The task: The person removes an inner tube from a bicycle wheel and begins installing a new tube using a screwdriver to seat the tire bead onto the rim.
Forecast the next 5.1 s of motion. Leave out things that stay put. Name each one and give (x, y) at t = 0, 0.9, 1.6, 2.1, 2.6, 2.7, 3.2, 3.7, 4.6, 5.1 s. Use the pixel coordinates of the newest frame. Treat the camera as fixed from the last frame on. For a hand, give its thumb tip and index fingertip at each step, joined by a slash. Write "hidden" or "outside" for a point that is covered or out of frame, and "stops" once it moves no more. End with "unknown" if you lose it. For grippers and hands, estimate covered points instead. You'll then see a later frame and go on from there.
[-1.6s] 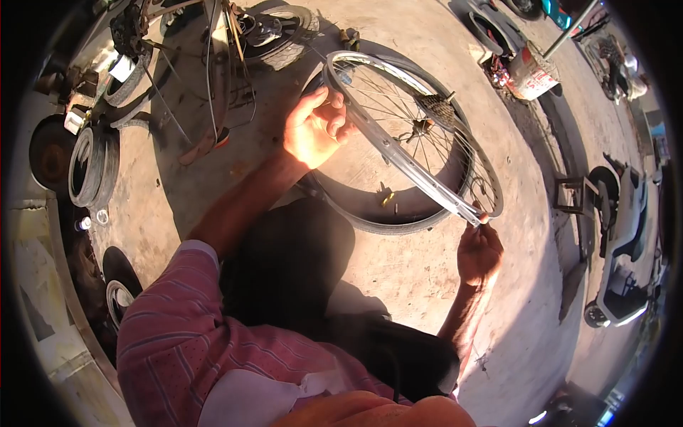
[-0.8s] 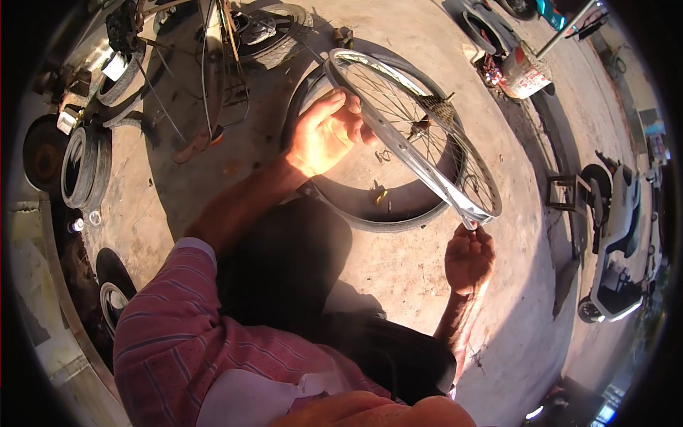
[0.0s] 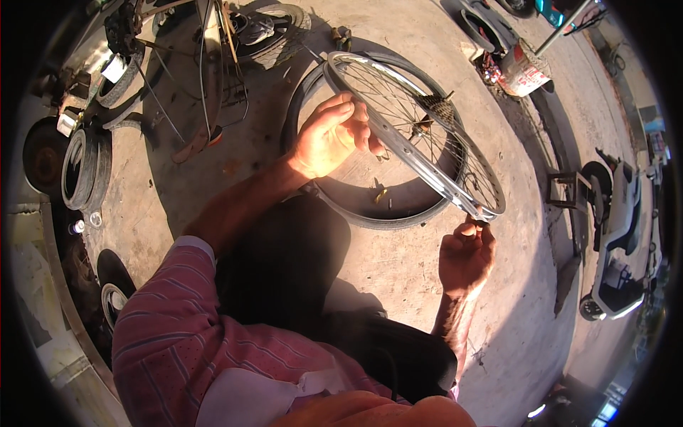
silver spoked bicycle wheel: (416, 133) (421, 140) (409, 149) (389, 159) (421, 155) (438, 155) (469, 127) (460, 166) (455, 138) (443, 129)
left hand: (338, 101)/(359, 114) (355, 128)/(372, 137) (325, 136)/(337, 156) (298, 176)/(304, 193) (326, 165)/(322, 174) (343, 144)/(339, 154) (514, 5)/(514, 33) (487, 166)/(485, 145) (442, 180)/(467, 133) (433, 93)/(467, 77)
right hand: (490, 228)/(484, 216) (463, 220)/(459, 212) (492, 228)/(473, 226) (455, 210)/(447, 212) (479, 208)/(479, 204) (490, 207)/(496, 200) (395, 227)/(412, 223) (421, 276)/(427, 246) (502, 142)/(496, 95) (502, 134)/(507, 116)

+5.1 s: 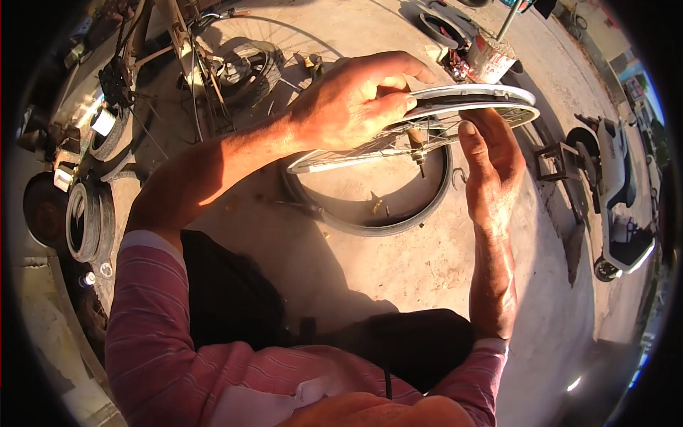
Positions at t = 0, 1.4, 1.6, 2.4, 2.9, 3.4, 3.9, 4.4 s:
silver spoked bicycle wheel: (416, 130) (435, 113) (432, 115) (447, 98) (441, 129) (425, 141) (425, 139) (431, 130)
flathead screwdriver: (295, 89) (295, 89) (304, 85) (340, 8) (617, 50) (622, 75) (640, 170) hidden
left hand: (402, 102)/(428, 82) (316, 92)/(304, 87) (305, 84)/(291, 77) (330, 20)/(336, 16) (347, 78)/(419, 78) (341, 104)/(384, 125) (381, 121)/(423, 117) (368, 104)/(429, 94)
right hand: (466, 123)/(470, 106) (529, 56)/(531, 70) (527, 51)/(528, 61) (516, 52)/(514, 69) (465, 144)/(485, 131) (442, 163)/(465, 152) (438, 149)/(467, 148) (443, 137)/(469, 134)

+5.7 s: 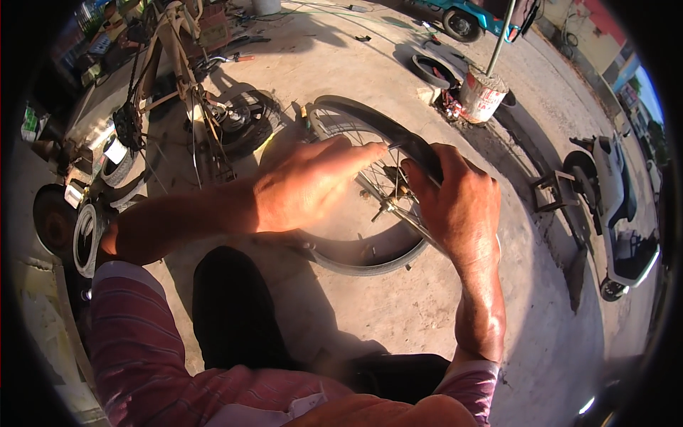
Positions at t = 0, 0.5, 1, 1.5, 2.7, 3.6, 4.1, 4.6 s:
silver spoked bicycle wheel: (393, 176) (395, 171) (387, 179) (393, 204) (388, 198) (408, 211) (420, 212) (403, 199)
flathead screwdriver: (368, 153) (366, 139) (374, 133) (352, 160) (327, 134) (303, 111) (320, 120) (332, 213)
left hand: (342, 176)/(383, 153) (329, 165)/(368, 135) (355, 174)/(385, 119) (345, 190)/(350, 160) (348, 208)/(377, 186) (392, 207)/(379, 192) (407, 213)/(394, 192) (393, 203)/(371, 184)
right hand: (412, 165)/(437, 166) (418, 164)/(441, 158) (396, 191)/(421, 153) (452, 253)/(457, 225) (443, 225)/(442, 224) (442, 225)/(441, 220) (450, 231)/(454, 227) (447, 227)/(445, 220)

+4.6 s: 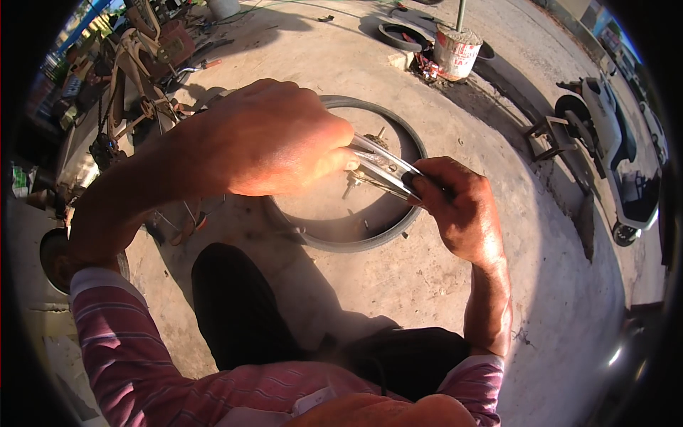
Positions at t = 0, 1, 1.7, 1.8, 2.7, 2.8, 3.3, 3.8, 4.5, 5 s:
silver spoked bicycle wheel: (371, 162) (442, 130) (505, 169) (486, 172) (409, 229) (409, 227) (413, 242) (399, 243) stops
black bicycle tire: (346, 174) (346, 174) (346, 174) (346, 174) (319, 171) (317, 170) (309, 157) (345, 133) (366, 108) (375, 126)
black rubber inner tube: hidden hidden hidden hidden (256, 168) (254, 167) (298, 185) (345, 167) (368, 189) (369, 191)
flathead screwdriver: (289, 189) (331, 252) (313, 286) stops
left hand: (339, 165)/(313, 150) (340, 261)/(327, 254) (352, 260)/(348, 246) (341, 258)/(339, 241) (316, 186)/(311, 178) (314, 186)/(310, 179) (318, 173)/(311, 165) (347, 148)/(340, 143) (324, 117)/(327, 138) (346, 147)/(344, 162)
right hand: (416, 182)/(413, 175) (557, 137)/(544, 142) (583, 216)/(583, 209) (564, 225)/(561, 226) (408, 318)/(419, 314) (408, 318)/(418, 314) (421, 329)/(430, 327) (428, 308)/(437, 304) (372, 169)/(374, 184) (390, 171)/(376, 173)

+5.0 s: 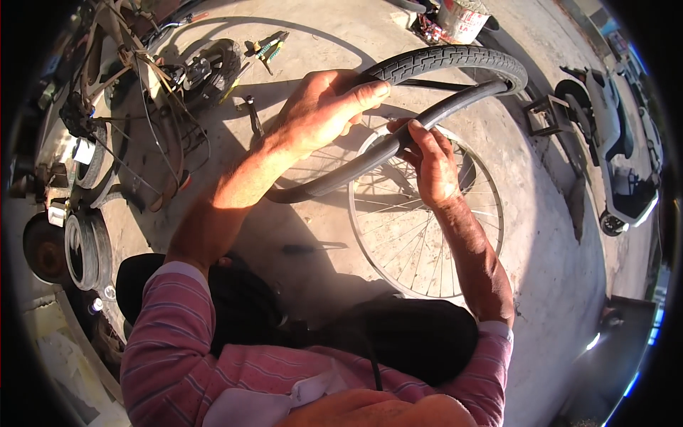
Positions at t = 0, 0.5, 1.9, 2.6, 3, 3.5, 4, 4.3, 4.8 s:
black bicycle tire: (416, 69) (352, 67) (307, 49) (293, 21) (289, 33) (330, 43) (219, 9) (180, 30) (194, 14)
black rubber inner tube: (390, 144) (401, 113) (387, 123) (354, 56) (295, 101) (257, 116) (413, 90) (405, 64) (333, 102)
left hand: (383, 89)/(371, 107) (366, 89)/(350, 120) (349, 77)/(343, 63) (334, 66)/(340, 59) (328, 62)/(326, 63) (331, 48)/(326, 40) outside outside (238, 13)/outside
right hand: (417, 124)/(398, 125) outside/(452, 8) (377, 3)/(372, 26) (262, 115)/(280, 104) (214, 218)/(226, 177) (275, 119)/(291, 77) outside unknown

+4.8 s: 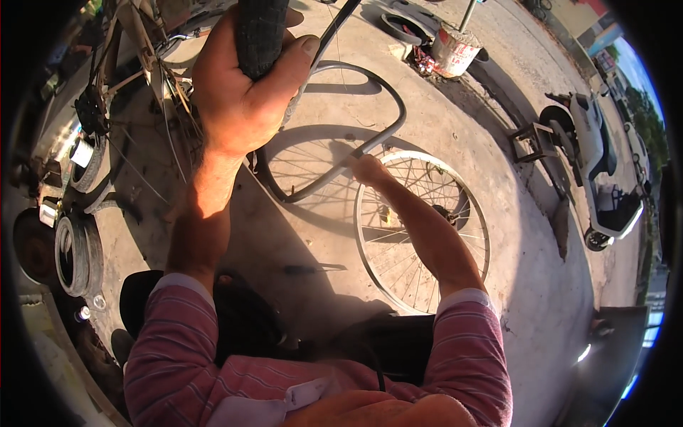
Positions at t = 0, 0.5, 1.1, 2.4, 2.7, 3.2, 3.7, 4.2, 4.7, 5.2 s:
black bicycle tire: (280, 43) (325, 86) (382, 86) (430, 113) (426, 192) (419, 226) stops
left hand: (298, 47)/(283, 19) (260, 70)/(324, 4) (280, 66)/(276, 68) (268, 63)/(269, 78) (342, 133)/(333, 135) (354, 178)/(349, 164) (365, 172)/(364, 173) (369, 170)/(365, 173) (375, 163)/(369, 174) (367, 184)/(361, 185)
right hand: (353, 152)/(355, 167) (391, 120)/(381, 132) (457, 171)/(456, 173) (518, 207)/(533, 183) (505, 266)/(511, 253) (481, 282)/(484, 282) (472, 298)/(472, 296) (464, 303)/(463, 303) (465, 300)/(461, 302) (452, 312)/(444, 314)

